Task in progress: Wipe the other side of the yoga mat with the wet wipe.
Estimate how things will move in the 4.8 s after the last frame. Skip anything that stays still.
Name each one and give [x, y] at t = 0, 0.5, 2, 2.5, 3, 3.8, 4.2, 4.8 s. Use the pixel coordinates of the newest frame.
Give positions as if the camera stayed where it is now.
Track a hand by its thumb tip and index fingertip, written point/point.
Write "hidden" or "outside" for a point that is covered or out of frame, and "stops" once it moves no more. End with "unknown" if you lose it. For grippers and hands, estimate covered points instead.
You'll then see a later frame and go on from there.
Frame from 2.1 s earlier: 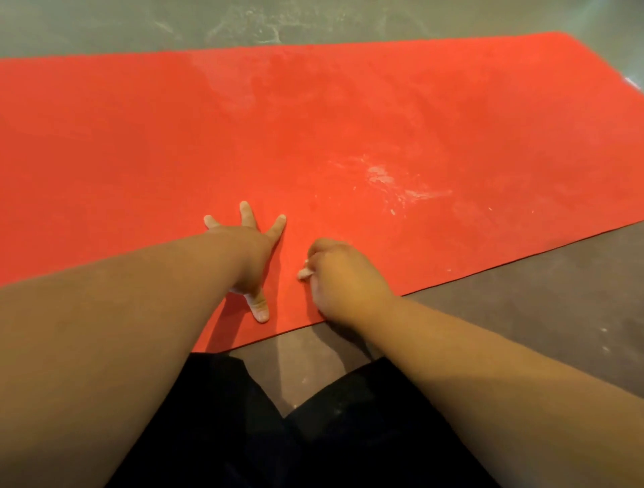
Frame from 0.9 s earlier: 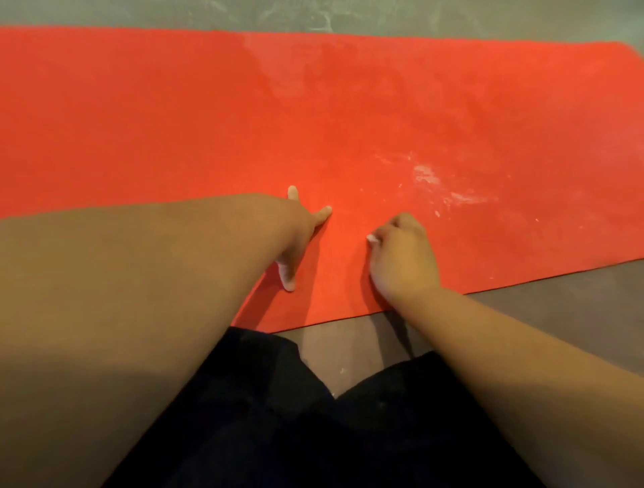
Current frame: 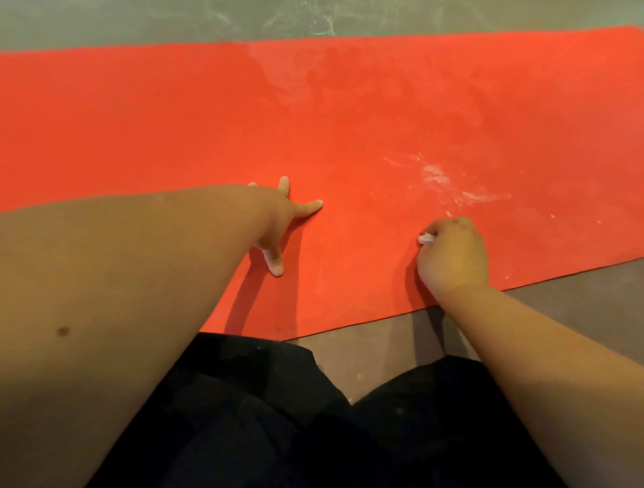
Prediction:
crumpled white wet wipe: [426, 238] [420, 205] [329, 203] [322, 216] [270, 197] [242, 217] [310, 178] [241, 198]
left hand: [278, 274]/[319, 197] [274, 270]/[321, 195] [237, 231]/[255, 154] [215, 259]/[231, 204] [185, 243]/[200, 203] [228, 170]/[225, 143] [228, 170]/[225, 142] [224, 164]/[218, 137]
right hand: [435, 236]/[428, 234] [430, 203]/[425, 204] [334, 203]/[327, 203] [321, 213]/[320, 215] [265, 195]/[275, 206] [240, 213]/[242, 218] [303, 171]/[309, 183] [245, 207]/[243, 207]

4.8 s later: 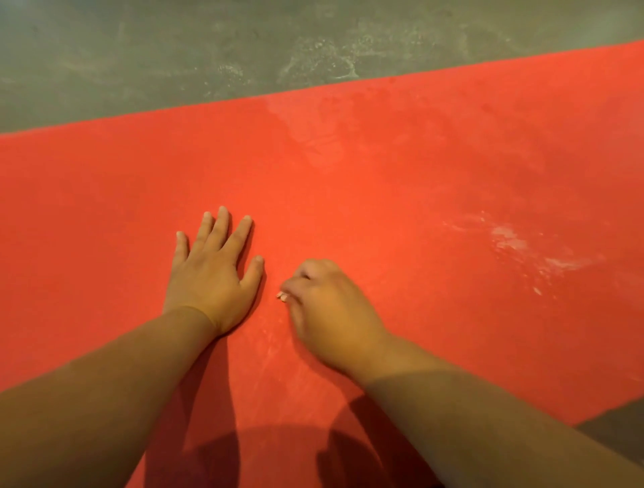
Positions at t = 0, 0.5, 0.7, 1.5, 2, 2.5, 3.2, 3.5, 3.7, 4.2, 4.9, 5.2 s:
crumpled white wet wipe: [283, 297] [276, 279] [391, 222] [300, 261] [287, 235] [321, 211] [283, 198] [368, 147] [255, 193] [251, 194] [352, 129] [292, 151]
left hand: [259, 255]/[245, 216] [253, 256]/[242, 221] [251, 255]/[241, 218] [248, 255]/[240, 228] [243, 247]/[239, 224] [235, 229]/[233, 222] [246, 205]/[236, 177] [246, 205]/[237, 174] [247, 203]/[236, 168] [244, 184]/[228, 171] [235, 180]/[219, 157] [227, 175]/[221, 171]
right hand: [290, 309]/[285, 308] [287, 286]/[282, 286] [391, 219]/[390, 220] [309, 261]/[303, 262] [292, 236]/[296, 240] [319, 212]/[325, 215] [284, 198]/[288, 205] [367, 140]/[372, 145] [252, 193]/[256, 196] [250, 191]/[252, 193] [351, 123]/[358, 128] [290, 145]/[300, 148]

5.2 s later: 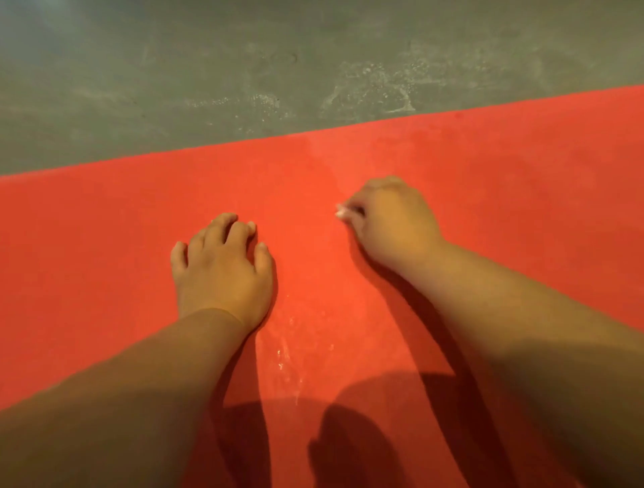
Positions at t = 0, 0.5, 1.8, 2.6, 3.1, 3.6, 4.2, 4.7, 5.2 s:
crumpled white wet wipe: [342, 211] [363, 188] [318, 188] [314, 163] [298, 142] [285, 134] [302, 153] [322, 157] [356, 145]
left hand: [261, 244]/[253, 232] [264, 235]/[257, 199] [270, 230]/[257, 203] [278, 190]/[267, 156] [279, 188]/[265, 154] [279, 189]/[265, 152] [279, 189]/[267, 153] [279, 187]/[266, 155] [307, 168]/[290, 145]
right hand: [341, 207]/[351, 207] [359, 187]/[368, 192] [313, 185]/[324, 190] [317, 161]/[318, 164] [306, 140]/[306, 142] [293, 135]/[293, 136] [307, 147]/[313, 153] [323, 152]/[329, 157] [360, 143]/[366, 150]

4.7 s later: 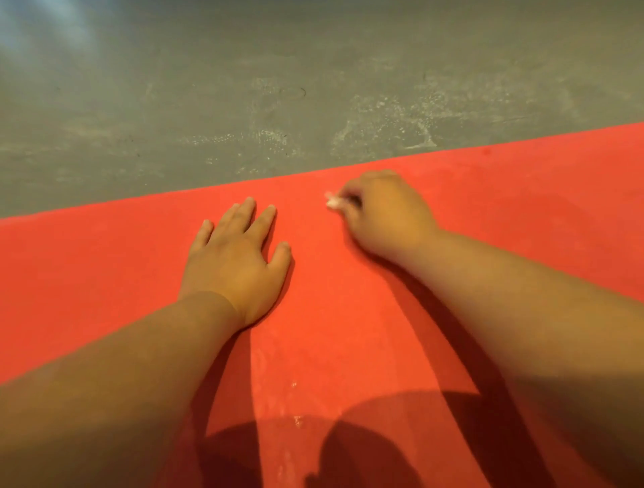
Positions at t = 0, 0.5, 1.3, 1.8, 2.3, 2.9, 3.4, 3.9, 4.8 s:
crumpled white wet wipe: [334, 201] [372, 186] [416, 162] [428, 164] [464, 170] [414, 214] [434, 244] [472, 256] [537, 255]
left hand: [285, 238]/[271, 199] [317, 214]/[298, 186] [341, 212]/[342, 175] [344, 210]/[345, 176] [346, 207]/[345, 181] [390, 233]/[355, 190] [387, 227]/[356, 188] [394, 228]/[379, 204] [424, 288]/[391, 240]
right hand: [336, 195]/[342, 201] [377, 184]/[384, 191] [421, 162]/[421, 166] [431, 164]/[429, 168] [472, 167]/[473, 172] [420, 212]/[421, 216] [435, 239]/[435, 243] [477, 252]/[479, 263] [548, 251]/[545, 260]

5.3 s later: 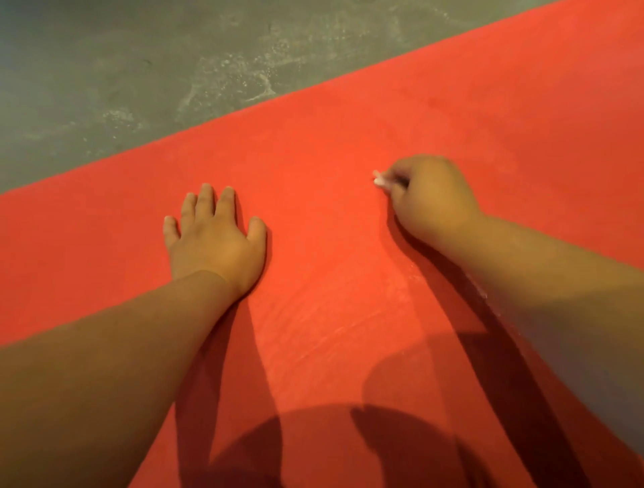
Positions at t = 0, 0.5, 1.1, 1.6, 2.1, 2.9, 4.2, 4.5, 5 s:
crumpled white wet wipe: [380, 180] [427, 223] [448, 239] [452, 228] [505, 246] [421, 186] [521, 312] [536, 251] [469, 292]
left hand: [253, 217]/[225, 186] [324, 298]/[315, 247] [380, 277]/[363, 236] [383, 278]/[378, 238] [382, 281]/[383, 240] [382, 280]/[377, 240] [455, 321]/[449, 307] [455, 321]/[450, 306] [455, 317]/[430, 262]
right hand: [380, 180]/[384, 186] [432, 219]/[429, 218] [460, 243]/[451, 240] [462, 224]/[451, 221] [517, 244]/[499, 239] [437, 179]/[433, 171] [532, 328]/[520, 322] [553, 246]/[541, 241] [476, 296]/[458, 288]

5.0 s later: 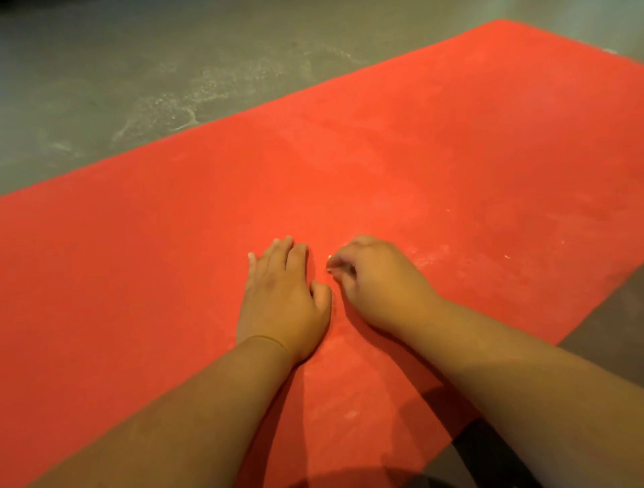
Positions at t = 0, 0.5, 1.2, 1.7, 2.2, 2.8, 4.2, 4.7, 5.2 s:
crumpled white wet wipe: [330, 264] [354, 261] [405, 229] [428, 228] [452, 230] [433, 262] [463, 246] [430, 236] [395, 258]
left hand: [315, 283]/[305, 245] [316, 279]/[305, 243] [313, 279]/[303, 248] [320, 283]/[322, 258] [319, 281]/[322, 260] [379, 263]/[370, 252] [365, 258]/[372, 237] [342, 265]/[345, 239] [343, 262]/[344, 242]
right hand: [333, 266]/[325, 262] [361, 249]/[348, 248] [416, 224]/[407, 223] [443, 222]/[436, 220] [470, 229]/[459, 224] [442, 265]/[442, 246] [474, 244]/[463, 241] [432, 227]/[431, 238] [401, 252]/[399, 264]

